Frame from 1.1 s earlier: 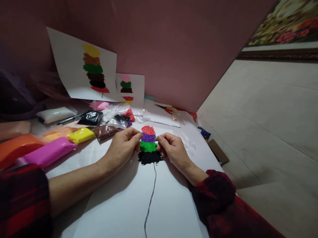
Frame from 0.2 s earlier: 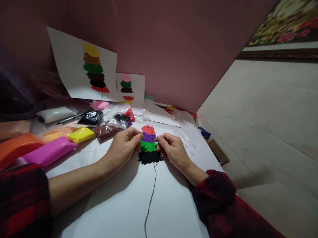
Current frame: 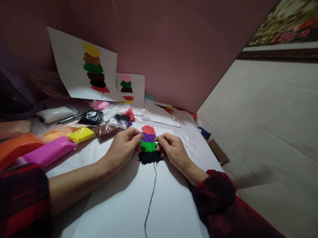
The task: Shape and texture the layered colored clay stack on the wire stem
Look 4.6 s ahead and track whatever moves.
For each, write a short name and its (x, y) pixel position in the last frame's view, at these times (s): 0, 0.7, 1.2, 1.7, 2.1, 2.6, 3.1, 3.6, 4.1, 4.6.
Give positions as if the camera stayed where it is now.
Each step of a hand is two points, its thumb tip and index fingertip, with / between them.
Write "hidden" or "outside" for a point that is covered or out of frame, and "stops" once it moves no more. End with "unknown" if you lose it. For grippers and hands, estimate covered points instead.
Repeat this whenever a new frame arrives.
small green-tipped texturing tool: (157, 139) (156, 139) (156, 139) (154, 141) (154, 141) (153, 141) (153, 142) (153, 142) (154, 141) (166, 134)
right hand: (157, 136)/(157, 144) (157, 136)/(157, 145) (157, 136)/(158, 145) (156, 138)/(156, 146) (155, 139)/(155, 148) (155, 140)/(155, 148) (155, 141)/(154, 148) (154, 141)/(154, 148) (155, 140)/(155, 148) (165, 132)/(161, 135)

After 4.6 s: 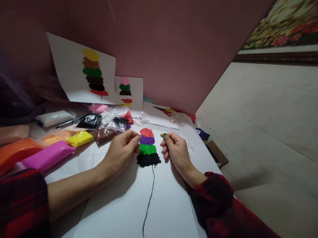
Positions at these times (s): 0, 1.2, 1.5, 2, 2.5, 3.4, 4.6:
clear plastic sculpting tool: hidden hidden (184, 128) (164, 136) (164, 141) (162, 141) (171, 142)
left hand: (143, 137)/(143, 142) (147, 143)/(146, 145) (145, 139)/(143, 151) (143, 136)/(141, 145) (141, 133)/(140, 143) (139, 131)/(139, 140) (139, 131)/(139, 141)
right hand: (163, 135)/(159, 138) (191, 140)/(188, 142) (184, 124)/(185, 127) (160, 140)/(160, 144) (159, 143)/(160, 147) (155, 145)/(158, 149) (161, 145)/(160, 145)

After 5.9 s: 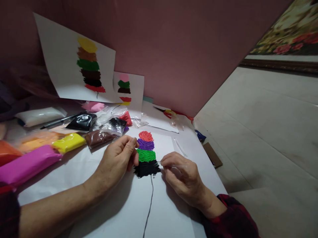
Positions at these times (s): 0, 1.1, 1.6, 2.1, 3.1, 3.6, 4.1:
clear plastic sculpting tool: (171, 165) (173, 165) (172, 165) (172, 165) (174, 161) (166, 166) (166, 168)

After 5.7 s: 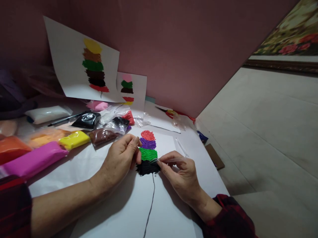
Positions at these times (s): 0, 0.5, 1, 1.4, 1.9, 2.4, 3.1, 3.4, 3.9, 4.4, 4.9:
clear plastic sculpting tool: (166, 159) (165, 159) (163, 164) (168, 159) (166, 161) (163, 165) (166, 164) (165, 164) (163, 163) (165, 163) (166, 164)

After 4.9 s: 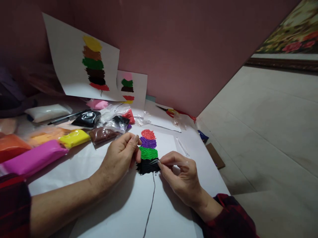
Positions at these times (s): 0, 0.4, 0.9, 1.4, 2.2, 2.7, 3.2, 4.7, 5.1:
clear plastic sculpting tool: (167, 163) (166, 165) (163, 165) (169, 164) (166, 165) (164, 166) (166, 163) (164, 168) (163, 168)

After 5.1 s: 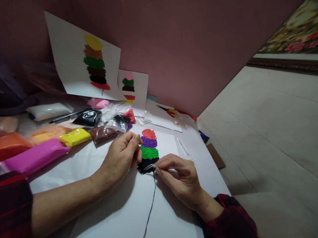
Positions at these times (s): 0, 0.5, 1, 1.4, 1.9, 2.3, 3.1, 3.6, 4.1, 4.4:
clear plastic sculpting tool: (163, 168) (169, 162) (168, 158) (166, 160) (166, 161) (166, 161) (164, 162) (168, 161) (166, 161) (169, 159)
left hand: (142, 135)/(142, 145) (141, 135)/(142, 145) (135, 136)/(138, 136) (137, 136)/(139, 137) (138, 136)/(140, 138) stops
right hand: (161, 169)/(159, 171) (163, 165)/(165, 169) (162, 162)/(161, 164) (161, 163)/(160, 164) (161, 163)/(160, 164) (162, 163)/(160, 165) (159, 163)/(157, 164) (163, 162)/(161, 164) (161, 163)/(160, 166) (164, 162)/(162, 164)

